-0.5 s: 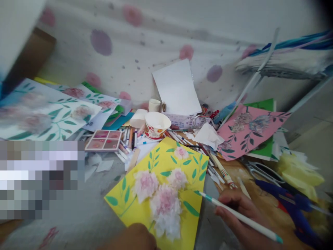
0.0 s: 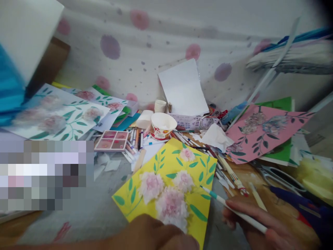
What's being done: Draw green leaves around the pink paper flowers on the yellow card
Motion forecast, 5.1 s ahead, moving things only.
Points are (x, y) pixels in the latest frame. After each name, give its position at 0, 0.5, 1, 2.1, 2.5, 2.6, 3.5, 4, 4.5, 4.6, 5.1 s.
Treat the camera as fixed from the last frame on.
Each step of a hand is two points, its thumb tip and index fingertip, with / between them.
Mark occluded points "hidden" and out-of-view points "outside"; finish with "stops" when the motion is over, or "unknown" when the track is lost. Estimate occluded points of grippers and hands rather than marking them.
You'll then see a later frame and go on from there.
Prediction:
white marker with green ends: (247, 237) (238, 249) (241, 241) outside outside outside outside (214, 247) outside outside outside

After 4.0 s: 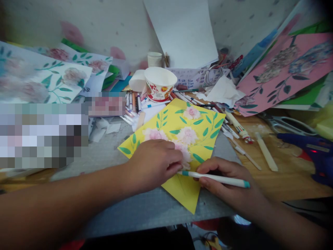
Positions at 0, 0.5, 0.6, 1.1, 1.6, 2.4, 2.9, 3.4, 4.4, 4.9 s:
white marker with green ends: (213, 178) (217, 180) (219, 183) (225, 187) (222, 172) (223, 179) (221, 173) (221, 170) (218, 171) (217, 174)
right hand: (199, 176)/(199, 179) (204, 179)/(206, 182) (205, 183)/(208, 186) (214, 187)/(216, 193) (209, 172)/(212, 176) (209, 175)/(213, 181) (207, 173)/(211, 177) (207, 171)/(210, 175) stops

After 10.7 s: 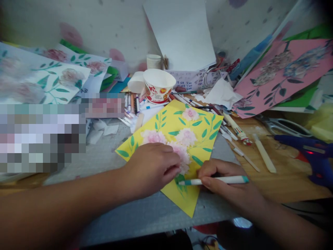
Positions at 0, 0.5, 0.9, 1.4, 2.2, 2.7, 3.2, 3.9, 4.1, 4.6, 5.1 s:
white marker with green ends: (213, 181) (217, 185) (218, 185) (214, 179) (214, 177) (215, 178) (218, 181) (222, 186) (223, 187) (224, 184) (223, 188)
left hand: (177, 167)/(174, 171) (177, 168)/(174, 172) (177, 168)/(173, 172) (177, 167)/(174, 171) (177, 168)/(174, 172) (177, 167)/(174, 171) (170, 218)/(167, 221) (166, 218)/(165, 220) (165, 221)/(163, 224) (166, 218)/(164, 223) (165, 223)/(163, 226)
right hand: (202, 178)/(206, 187) (204, 181)/(209, 191) (204, 180)/(209, 190) (203, 177)/(207, 187) (199, 175)/(200, 182) (204, 176)/(207, 185) (205, 177)/(209, 187) (207, 182)/(214, 193) (209, 182)/(216, 194) (211, 180)/(219, 194) (209, 182)/(217, 195)

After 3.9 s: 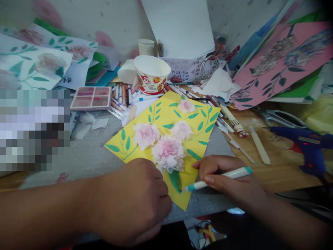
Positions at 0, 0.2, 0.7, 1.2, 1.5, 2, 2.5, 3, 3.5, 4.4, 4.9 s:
white marker with green ends: (216, 180) (218, 181) (219, 177) (218, 182) (215, 176) (217, 176) (218, 180) (218, 181) (219, 177) (217, 170) (219, 178)
right hand: (202, 176)/(208, 186) (203, 175)/(210, 188) (205, 174)/(213, 187) (204, 176)/(211, 189) (203, 174)/(207, 187) (204, 169)/(209, 182) (205, 175)/(210, 187) (205, 176)/(211, 189) (204, 172)/(211, 185) (202, 163)/(204, 174) (205, 173)/(212, 186)

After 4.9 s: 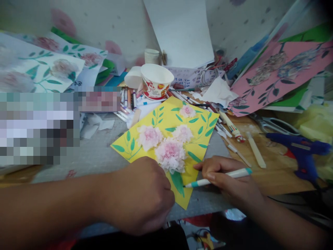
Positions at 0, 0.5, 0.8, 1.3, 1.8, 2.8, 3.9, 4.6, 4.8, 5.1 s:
white marker with green ends: (218, 178) (217, 173) (217, 173) (211, 178) (216, 182) (217, 180) (218, 183) (219, 185) (218, 181) (217, 173)
right hand: (205, 173)/(211, 186) (203, 165)/(207, 178) (204, 166)/(208, 179) (200, 175)/(203, 185) (202, 178)/(208, 191) (203, 174)/(210, 187) (204, 177)/(211, 191) (205, 181)/(214, 194) (204, 176)/(211, 189) (204, 167)/(209, 179)

